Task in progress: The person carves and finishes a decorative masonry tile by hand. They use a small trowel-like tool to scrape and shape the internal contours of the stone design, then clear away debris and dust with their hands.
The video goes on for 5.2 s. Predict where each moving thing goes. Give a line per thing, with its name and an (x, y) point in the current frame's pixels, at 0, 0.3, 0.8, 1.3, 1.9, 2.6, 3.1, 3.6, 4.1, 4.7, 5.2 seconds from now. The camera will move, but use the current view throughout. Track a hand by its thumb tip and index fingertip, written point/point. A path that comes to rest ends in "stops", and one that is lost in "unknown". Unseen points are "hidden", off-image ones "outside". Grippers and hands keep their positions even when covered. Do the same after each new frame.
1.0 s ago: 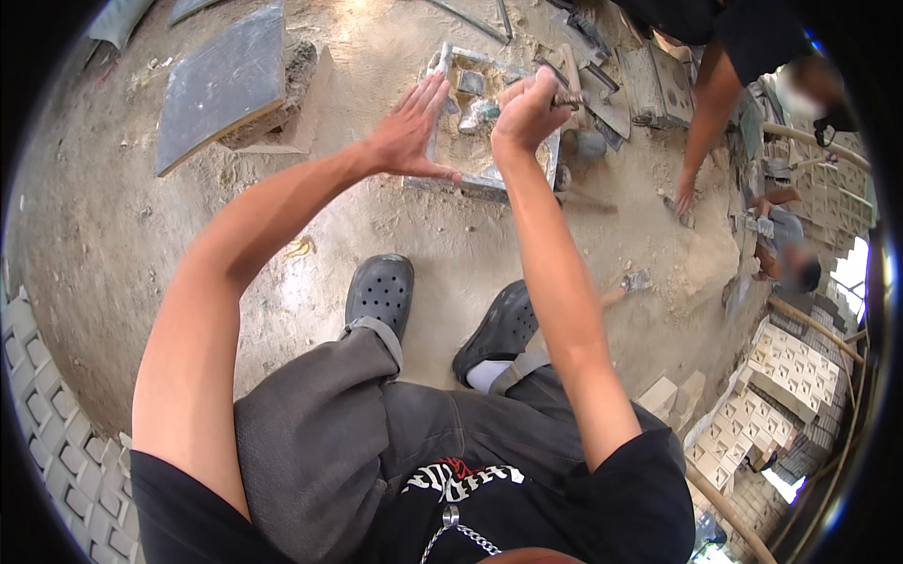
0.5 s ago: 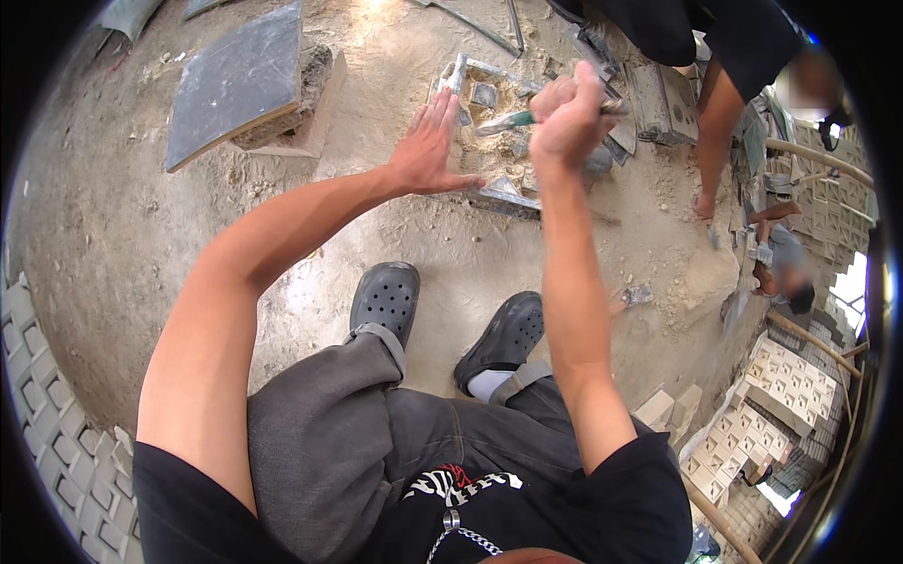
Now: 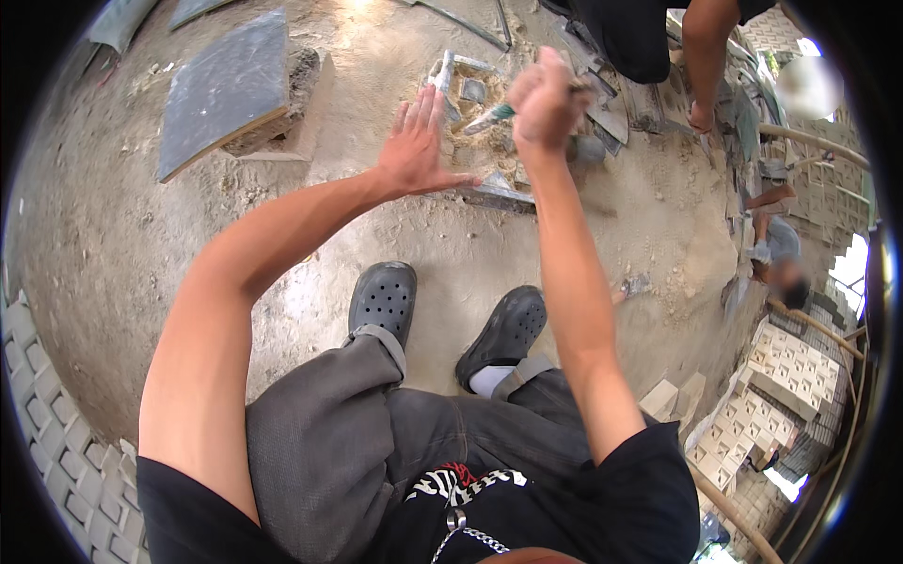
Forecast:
metal tamping tool with green band: (522, 107) (573, 117) (582, 151) (533, 95) (537, 101) (500, 125) (500, 132) (493, 133) (497, 127) (526, 130) (601, 180)
left hand: (476, 183)/(436, 91) (487, 193)/(475, 104) (499, 196)/(498, 119) (486, 197)/(459, 121) (467, 188)/(439, 99) (470, 200)/(439, 104) (474, 198)/(435, 102) (471, 196)/(432, 101) (472, 197)/(430, 101) (467, 199)/(432, 101) (478, 158)/(489, 79)
right hand: (548, 55)/(536, 98) (631, 89)/(611, 129) (617, 117)/(610, 155) (529, 51)/(540, 92) (551, 58)/(556, 102) (504, 85)/(507, 130) (494, 97)/(508, 144) (484, 95)/(497, 145) (499, 79)/(507, 127) (521, 88)/(523, 134) (648, 149)/(629, 187)

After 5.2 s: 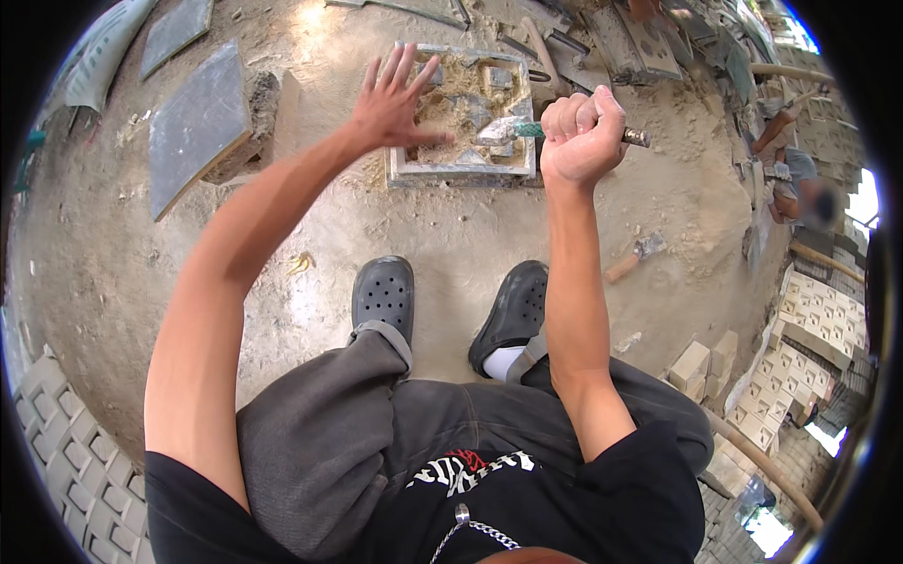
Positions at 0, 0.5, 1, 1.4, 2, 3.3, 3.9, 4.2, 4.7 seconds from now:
metal tamping tool with green band: (560, 133) (509, 139) (486, 107) (523, 107) (475, 120) (488, 106) (451, 112) (502, 110) (491, 101)
left hand: (447, 141)/(440, 61) (449, 196)/(423, 102) (459, 177)/(409, 90) (458, 175)/(373, 126) (458, 170)/(388, 113) (447, 178)/(390, 86) (452, 179)/(400, 84) (470, 172)/(413, 86) (468, 159)/(409, 85)
right hand: (603, 88)/(593, 133) (531, 87)/(507, 131) (462, 51)/(489, 98) (508, 45)/(520, 99) (461, 71)/(466, 114) (525, 43)/(501, 84) (447, 77)/(460, 118) (495, 68)/(498, 103) (478, 55)/(482, 92)

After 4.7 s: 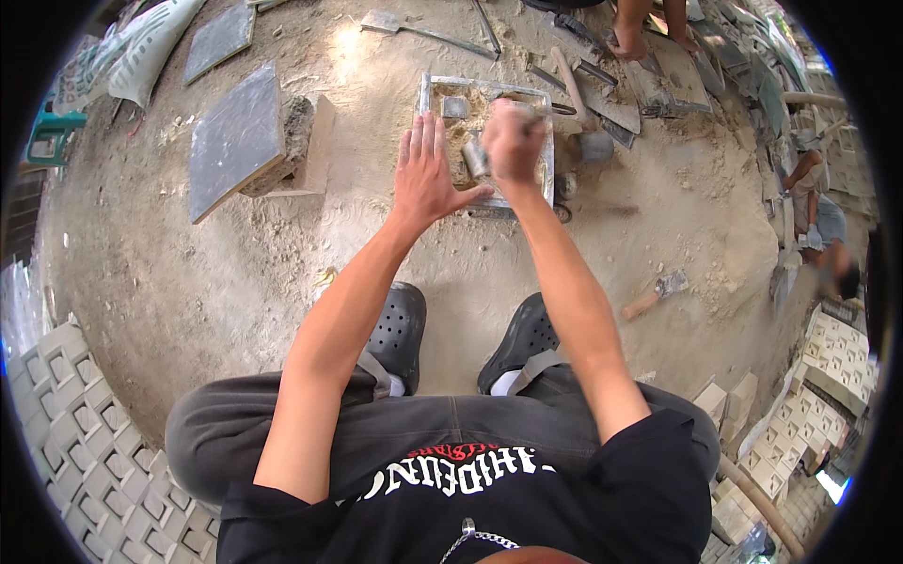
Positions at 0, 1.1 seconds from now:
metal tamping tool with green band: (505, 141) (480, 105)
left hand: (489, 192)/(434, 118) (488, 187)/(415, 118)
right hand: (494, 95)/(496, 131) (476, 67)/(478, 103)

